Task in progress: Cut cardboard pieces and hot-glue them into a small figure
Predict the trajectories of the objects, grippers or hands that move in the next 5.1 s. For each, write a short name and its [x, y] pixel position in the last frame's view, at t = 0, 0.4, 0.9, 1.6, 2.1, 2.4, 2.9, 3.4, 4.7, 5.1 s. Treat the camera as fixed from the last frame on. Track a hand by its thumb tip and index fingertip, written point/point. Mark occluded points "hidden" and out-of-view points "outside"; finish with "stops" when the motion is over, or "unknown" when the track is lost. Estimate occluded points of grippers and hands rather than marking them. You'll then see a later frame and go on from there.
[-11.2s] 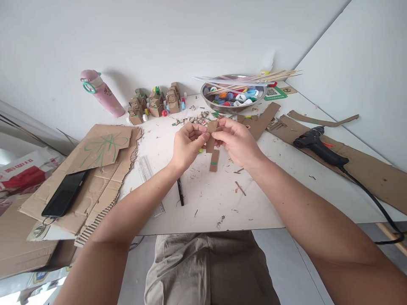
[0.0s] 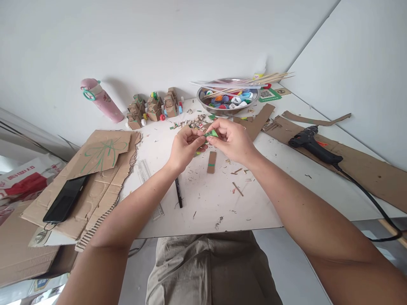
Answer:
left hand: [210, 138]/[200, 138] [208, 138]/[200, 138] [207, 131]/[194, 136] [212, 135]/[202, 137] [221, 142]/[201, 141] [215, 136]/[200, 141] [217, 135]/[202, 140] [204, 129]/[193, 129] [210, 132]/[196, 132] [212, 130]/[195, 134]
right hand: [201, 139]/[209, 135] [202, 139]/[206, 138] [204, 128]/[204, 141] [198, 136]/[208, 137] [205, 131]/[210, 143] [208, 130]/[215, 141] [207, 129]/[219, 145] [206, 130]/[204, 127] [198, 141]/[199, 137] [196, 143]/[205, 132]

